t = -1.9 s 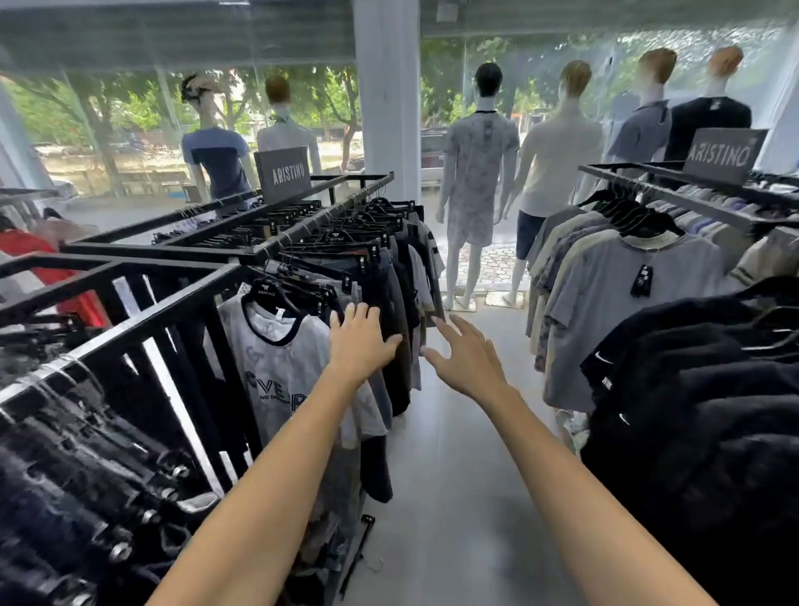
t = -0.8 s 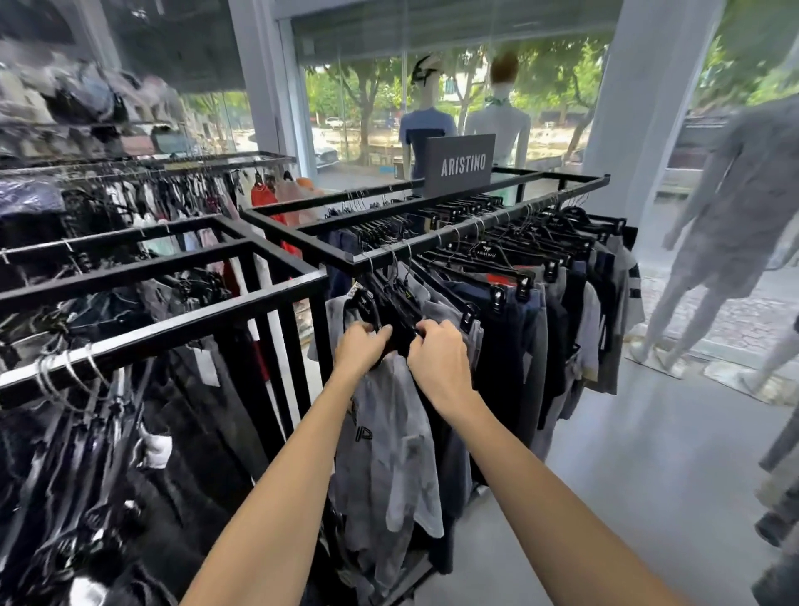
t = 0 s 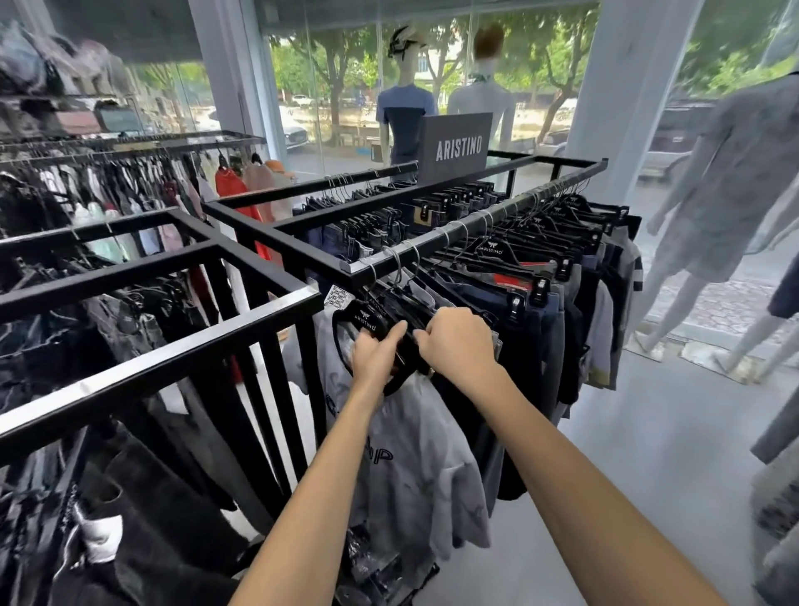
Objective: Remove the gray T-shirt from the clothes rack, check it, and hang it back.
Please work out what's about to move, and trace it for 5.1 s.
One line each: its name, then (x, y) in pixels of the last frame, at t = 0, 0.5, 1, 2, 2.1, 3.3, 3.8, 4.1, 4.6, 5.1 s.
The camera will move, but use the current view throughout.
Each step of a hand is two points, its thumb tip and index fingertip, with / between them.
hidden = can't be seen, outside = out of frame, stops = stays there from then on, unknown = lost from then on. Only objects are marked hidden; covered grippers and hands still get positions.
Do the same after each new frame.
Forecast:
gray tie-dye T-shirt on hanger: (406, 462) (418, 465) (428, 461) (492, 447) (508, 439) outside outside outside outside outside
left hand: (408, 321)/(399, 331) (389, 315)/(384, 343) (397, 314)/(391, 333) (454, 280)/(437, 308) (485, 278)/(471, 303) outside outside outside outside outside
right hand: (414, 328)/(435, 335) (409, 333)/(404, 327) (411, 334)/(408, 335) (450, 338)/(448, 326) (485, 335)/(480, 328) outside outside outside outside outside

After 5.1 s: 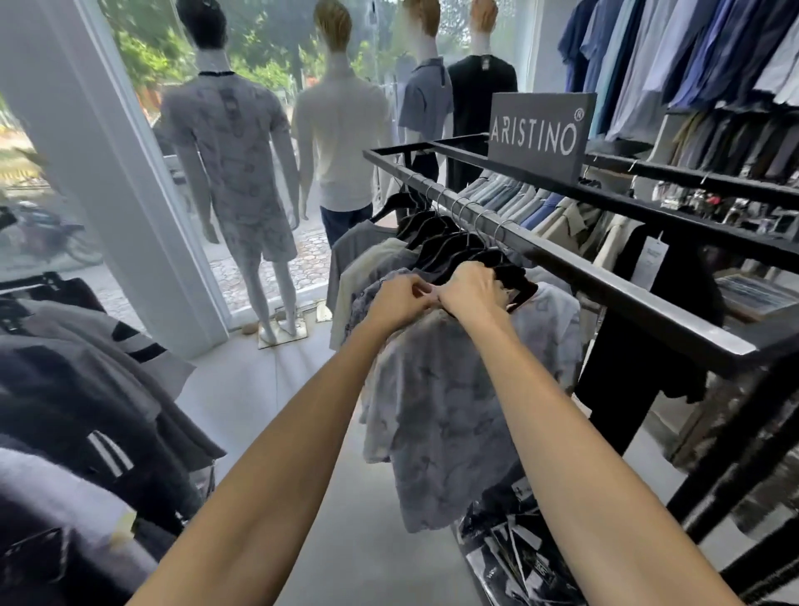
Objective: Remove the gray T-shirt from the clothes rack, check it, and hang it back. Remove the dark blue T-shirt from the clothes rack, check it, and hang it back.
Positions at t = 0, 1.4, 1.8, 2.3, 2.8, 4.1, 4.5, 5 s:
gray tie-dye T-shirt on hanger: (447, 412) hidden hidden hidden hidden hidden (413, 537) (413, 537)

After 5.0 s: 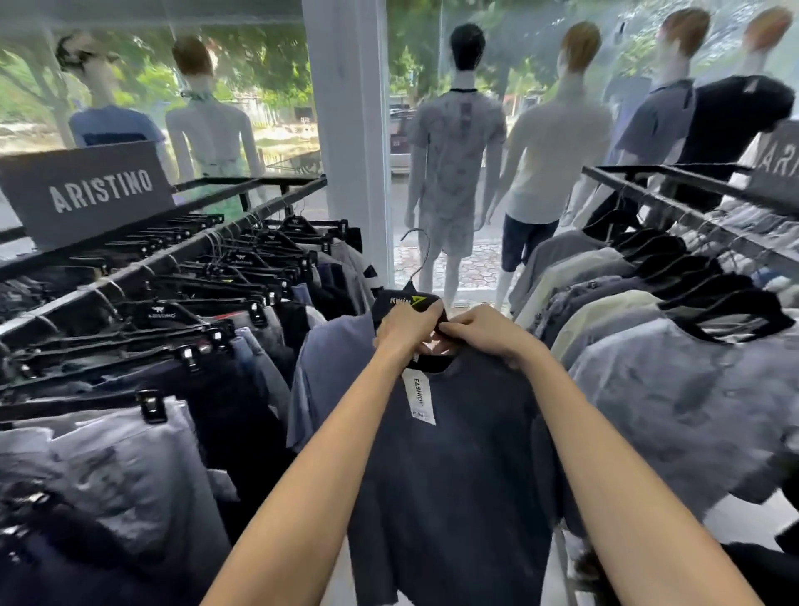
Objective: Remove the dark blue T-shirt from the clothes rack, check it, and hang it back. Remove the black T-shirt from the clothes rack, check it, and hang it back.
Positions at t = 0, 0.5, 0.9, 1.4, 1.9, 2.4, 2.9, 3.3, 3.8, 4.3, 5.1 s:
dark blue T-shirt on hanger: (443, 475) (380, 479) (389, 495) (565, 455) (693, 432) (681, 429) (608, 450) stops
dark denim shorts on hanger: hidden hidden hidden hidden hidden hidden hidden hidden (216, 488) (155, 500) (132, 472)
left hand: (443, 301)/(437, 327) (376, 304)/(377, 330) (434, 295)/(423, 321) (638, 303)/(631, 306) (751, 314)/(730, 323) (731, 331)/(709, 328) (536, 295)/(523, 299) (287, 322)/(277, 329) (92, 397)/(104, 401) (42, 413)/(43, 400) (85, 368)/(67, 376)
right hand: (441, 325)/(446, 345) (401, 298)/(406, 286) (428, 261)/(433, 262) (650, 247)/(639, 279) (792, 274)/(781, 314) (774, 305)/outside (586, 294)/(580, 301) (340, 339)/(331, 341) (157, 393)/(130, 395) (167, 374)/(157, 351) (153, 359)/(149, 357)

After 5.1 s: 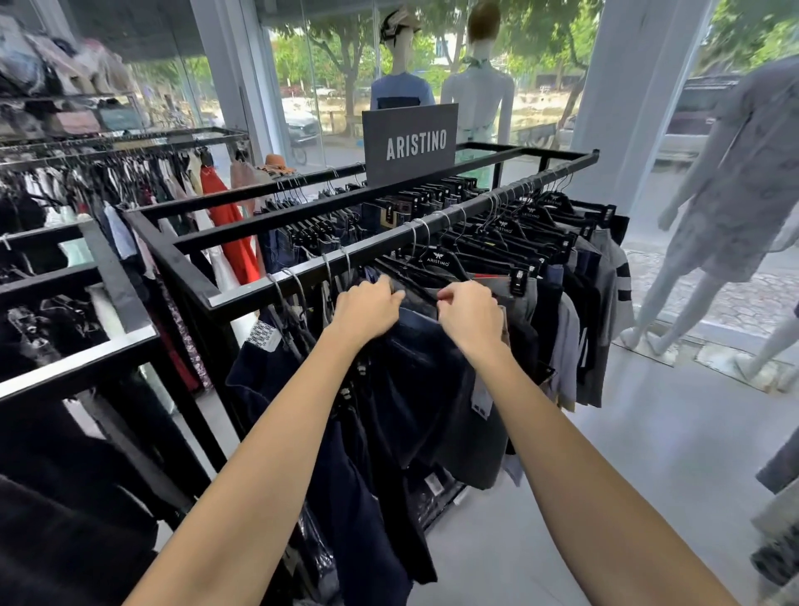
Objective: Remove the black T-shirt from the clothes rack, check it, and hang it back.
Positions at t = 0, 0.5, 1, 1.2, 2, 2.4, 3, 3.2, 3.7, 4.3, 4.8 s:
black T-shirt on hanger: hidden (512, 405) (512, 405) (488, 390) (499, 380) (645, 436) (686, 519) (682, 536) outside outside outside
dark denim shorts on hanger: (406, 381) (405, 438) (405, 438) (405, 438) hidden hidden hidden hidden hidden hidden hidden
gray shorts with red label: (474, 419) (455, 402) (429, 415) (425, 416) hidden hidden hidden hidden hidden hidden hidden
left hand: (399, 289)/(382, 290) (413, 297)/(389, 323) (420, 303)/(404, 332) (415, 304)/(405, 329) (508, 283)/(484, 296) (675, 313)/(634, 321) (702, 361)/(690, 365) (727, 375)/(731, 381) outside outside outside
right hand: (444, 298)/(438, 295) (447, 308)/(457, 298) (417, 346)/(412, 336) (461, 305)/(451, 301) (499, 329)/(498, 322) (677, 341)/(658, 317) (725, 329)/(768, 313) outside outside outside outside

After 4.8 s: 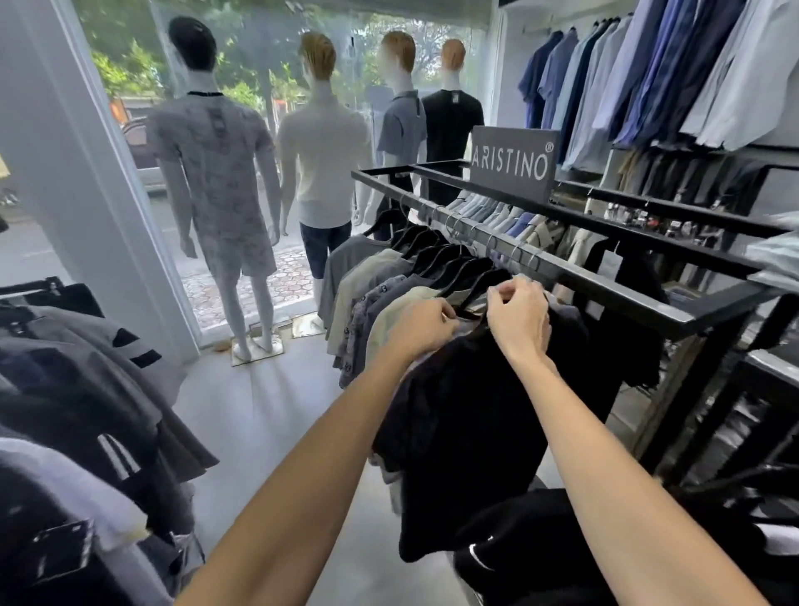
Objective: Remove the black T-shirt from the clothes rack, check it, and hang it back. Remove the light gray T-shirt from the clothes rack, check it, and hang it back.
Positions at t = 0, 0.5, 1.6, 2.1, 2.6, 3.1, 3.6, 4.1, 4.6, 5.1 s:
black T-shirt on hanger: (474, 431) (448, 430) hidden hidden hidden hidden hidden hidden hidden hidden
light gray T-shirt with yellow trim: (75, 500) (75, 500) (75, 500) (75, 500) outside outside outside (111, 461) (265, 374) (229, 358)
left hand: (458, 322)/(452, 323) (165, 368)/(150, 349) outside outside outside outside outside (97, 330)/(101, 357) (261, 277)/(255, 292) (214, 273)/(219, 273)
right hand: (497, 287)/(497, 291) (208, 366)/(214, 331) outside outside outside outside outside (122, 336)/(116, 354) (269, 286)/(273, 298) (220, 271)/(218, 271)

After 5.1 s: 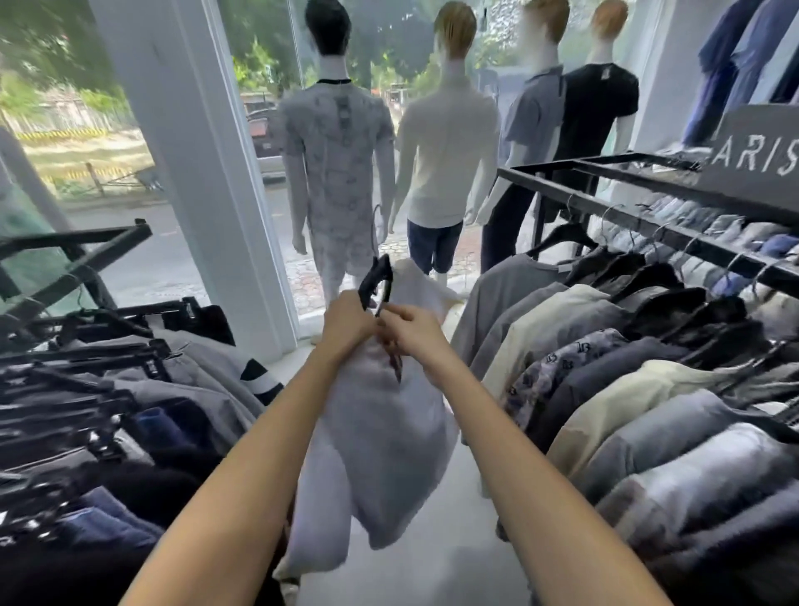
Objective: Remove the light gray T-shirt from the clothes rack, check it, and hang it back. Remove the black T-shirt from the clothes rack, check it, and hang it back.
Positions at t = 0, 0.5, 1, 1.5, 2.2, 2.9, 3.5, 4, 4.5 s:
light gray T-shirt with yellow trim: (381, 431) (413, 397) (492, 313) (514, 302) (516, 286) hidden hidden hidden hidden
black T-shirt with white alo logo: outside outside outside outside outside outside outside outside (212, 500)
left hand: (369, 314)/(373, 311) (432, 279)/(440, 269) (529, 230)/(537, 229) (538, 257)/(549, 257) (396, 270)/(392, 269) outside outside outside (159, 318)/(210, 331)
right hand: (380, 314)/(374, 312) (432, 261)/(433, 274) (529, 225)/(525, 236) (543, 250)/(544, 259) (409, 267)/(403, 259) outside outside outside (231, 345)/(213, 348)

